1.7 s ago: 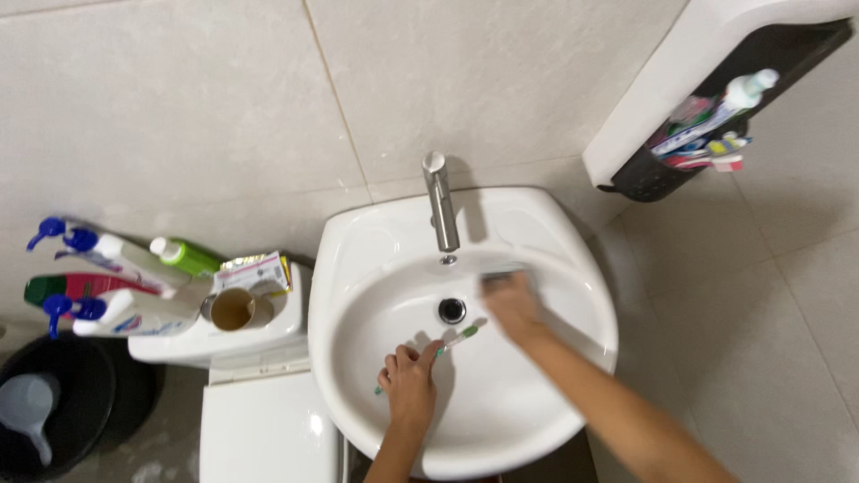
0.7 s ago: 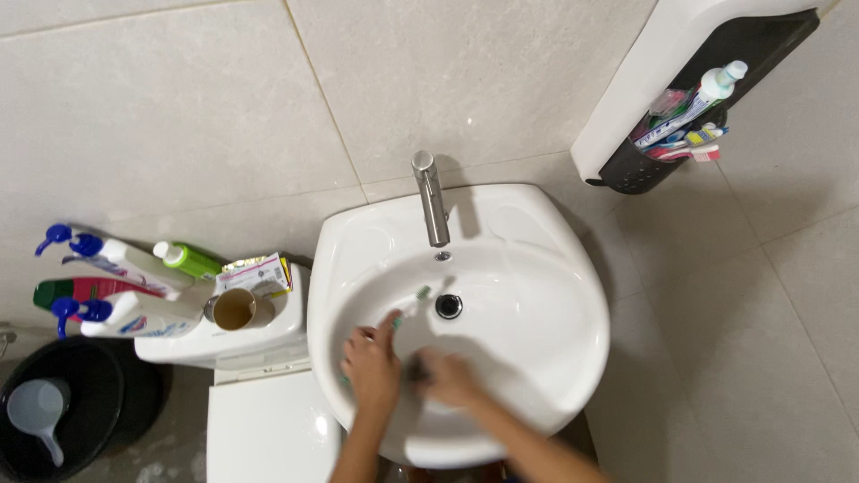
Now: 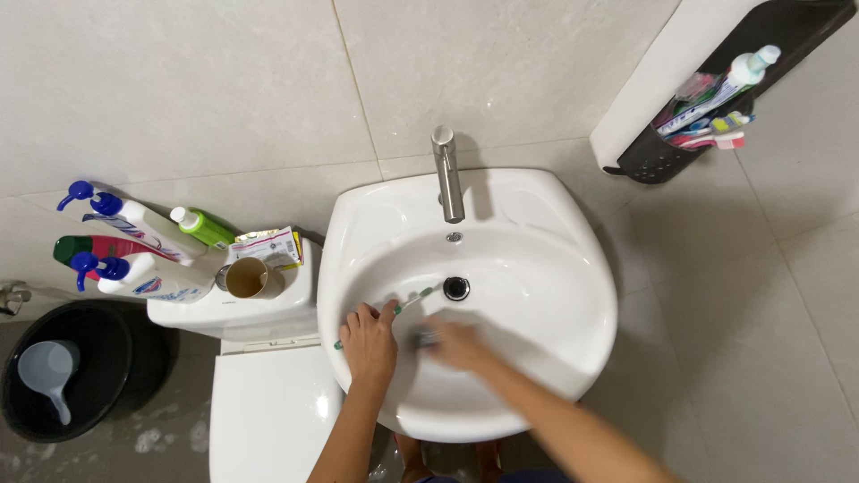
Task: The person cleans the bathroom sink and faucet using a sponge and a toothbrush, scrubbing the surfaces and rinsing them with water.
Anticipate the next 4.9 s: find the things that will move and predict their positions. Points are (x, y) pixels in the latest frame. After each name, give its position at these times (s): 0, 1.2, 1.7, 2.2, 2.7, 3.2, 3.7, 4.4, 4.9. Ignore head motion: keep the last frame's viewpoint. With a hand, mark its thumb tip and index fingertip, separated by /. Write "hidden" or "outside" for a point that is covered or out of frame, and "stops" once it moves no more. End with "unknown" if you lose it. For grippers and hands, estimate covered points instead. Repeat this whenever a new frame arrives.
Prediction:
gray scrubbing sponge: (427, 338) (580, 283) (581, 269) (593, 246) (589, 251) (584, 245) (479, 279) (348, 284) (337, 280)
green and white toothbrush: (391, 314) (413, 346) (416, 334) (410, 331) (410, 334) (413, 335) (399, 332) (314, 294) (312, 285)
left hand: (384, 327)/(392, 305) (413, 348)/(418, 336) (413, 342)/(418, 327) (408, 338)/(412, 321) (409, 341)/(413, 324) (409, 344)/(413, 328) (397, 336)/(404, 317) (313, 304)/(312, 280) (310, 297)/(312, 274)
right hand: (439, 344)/(436, 320) (580, 305)/(569, 289) (574, 285)/(566, 252) (575, 255)/(578, 222) (580, 265)/(580, 238) (570, 269)/(575, 244) (477, 284)/(477, 275) (346, 282)/(351, 258) (330, 285)/(326, 256)

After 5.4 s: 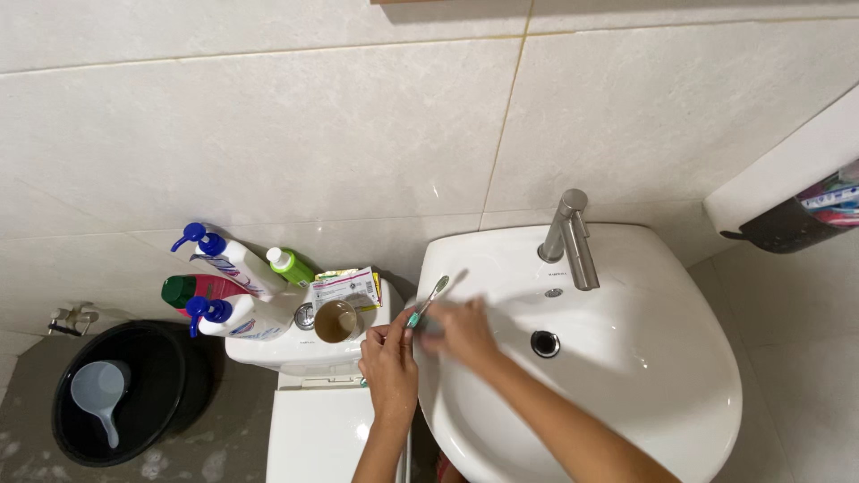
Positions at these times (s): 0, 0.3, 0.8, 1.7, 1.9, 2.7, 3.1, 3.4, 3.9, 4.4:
gray scrubbing sponge: (429, 329) (452, 277) (505, 282) (596, 370) (497, 411) (622, 362) (511, 392) (535, 333) (527, 336) (517, 347)
green and white toothbrush: (411, 325) (417, 318) (466, 332) (481, 376) (481, 371) (486, 376) (489, 366) (490, 374) (492, 361) (490, 356)
left hand: (410, 335)/(412, 312) (415, 329)/(418, 307) (468, 349)/(467, 329) (476, 403)/(474, 382) (483, 384)/(478, 372) (485, 384)/(479, 363) (486, 385)/(482, 359) (478, 392)/(483, 364) (486, 380)/(483, 359) (485, 378)/(484, 356)
right hand: (428, 332)/(428, 304) (444, 294)/(450, 266) (504, 303)/(515, 272) (598, 388)/(602, 363) (510, 437)/(516, 406) (606, 380)/(612, 365) (515, 405)/(516, 374) (534, 345)/(538, 326) (523, 360)/(531, 330) (517, 363)/(527, 329)

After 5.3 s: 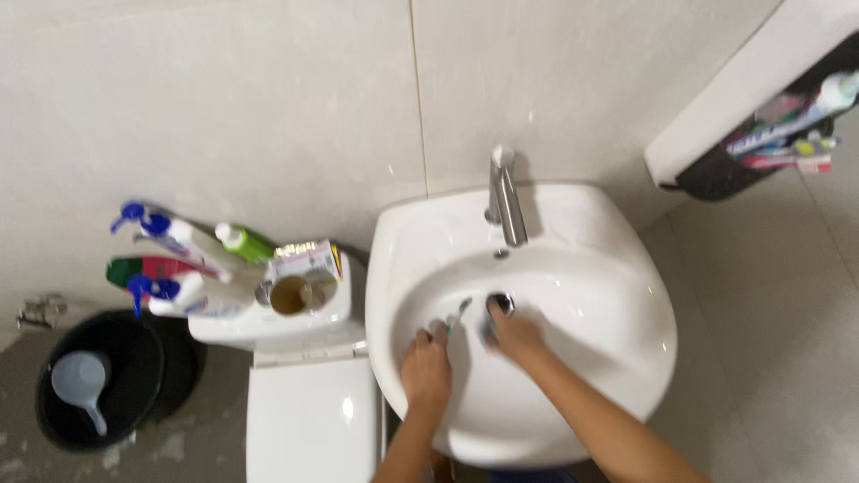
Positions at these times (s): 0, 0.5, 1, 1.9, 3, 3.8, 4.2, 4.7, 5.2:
gray scrubbing sponge: (490, 333) (506, 352) (527, 365) (543, 353) (446, 247) (483, 247) (494, 216) (523, 278) (590, 247)
green and white toothbrush: (444, 329) (451, 326) (452, 329) (459, 335) (398, 285) (396, 265) (403, 265) (444, 306) (333, 344)
left hand: (443, 341)/(440, 322) (444, 345)/(443, 322) (446, 347)/(446, 324) (457, 347)/(454, 332) (405, 306)/(396, 284) (396, 278)/(391, 261) (405, 279)/(401, 259) (449, 321)/(441, 302) (345, 355)/(330, 338)
right hand: (485, 337)/(493, 307) (502, 357)/(508, 329) (523, 374)/(530, 335) (551, 370)/(552, 334) (441, 264)/(453, 239) (447, 262)/(464, 234) (479, 237)/(493, 219) (505, 313)/(503, 288) (332, 357)/(329, 335)

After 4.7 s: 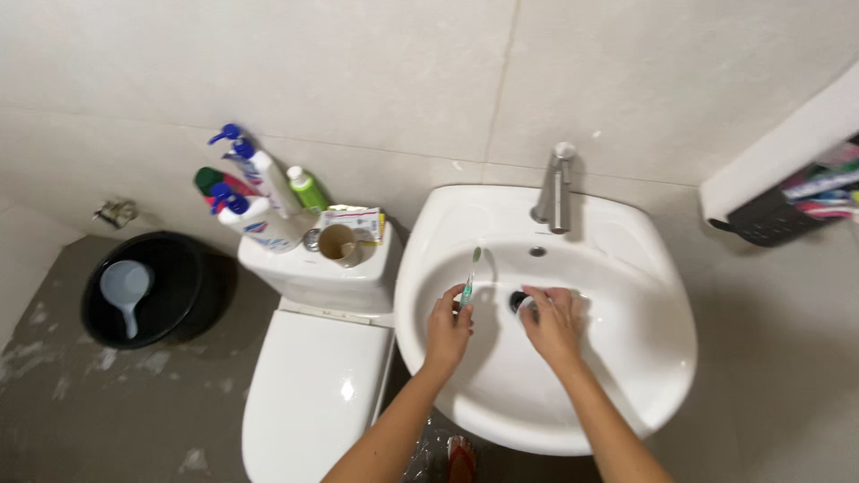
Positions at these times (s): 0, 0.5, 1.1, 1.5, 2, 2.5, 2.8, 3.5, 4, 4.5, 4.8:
gray scrubbing sponge: (534, 306) (604, 289) (604, 289) hidden hidden hidden hidden hidden hidden hidden hidden
green and white toothbrush: (466, 293) (359, 304) (328, 312) (325, 322) (329, 319) (347, 318) (329, 314) (344, 322) (340, 319) (350, 319) (386, 325)
left hand: (468, 306)/(463, 288) (366, 316)/(356, 299) (306, 337)/(303, 320) (321, 355)/(304, 322) (324, 371)/(312, 318) (325, 365)/(310, 315) (325, 364)/(297, 313) (315, 360)/(283, 322) stops
right hand: (520, 313)/(521, 291) (356, 314)/(356, 295) (331, 316)/(326, 304) (331, 324)/(324, 318) (335, 321)/(328, 318) (356, 323)/(347, 315) (334, 319)/(329, 312) (349, 321)/(335, 316) (353, 322)/(340, 319) (368, 322)/(354, 318) (396, 332)/(383, 323)

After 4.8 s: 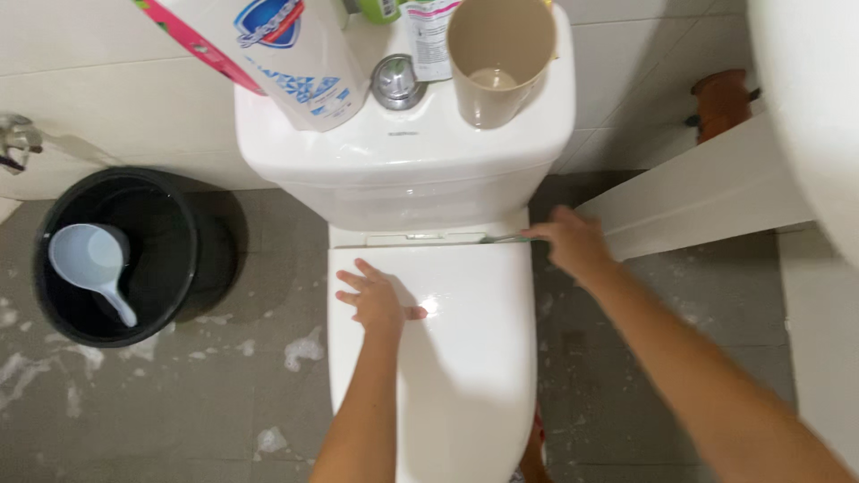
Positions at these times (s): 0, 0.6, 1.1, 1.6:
green and white toothbrush: (521, 237) (473, 245) (514, 238) (518, 243)
right hand: (543, 246)/(515, 236) (505, 245)/(479, 241) (542, 249)/(513, 236) (547, 257)/(513, 244)

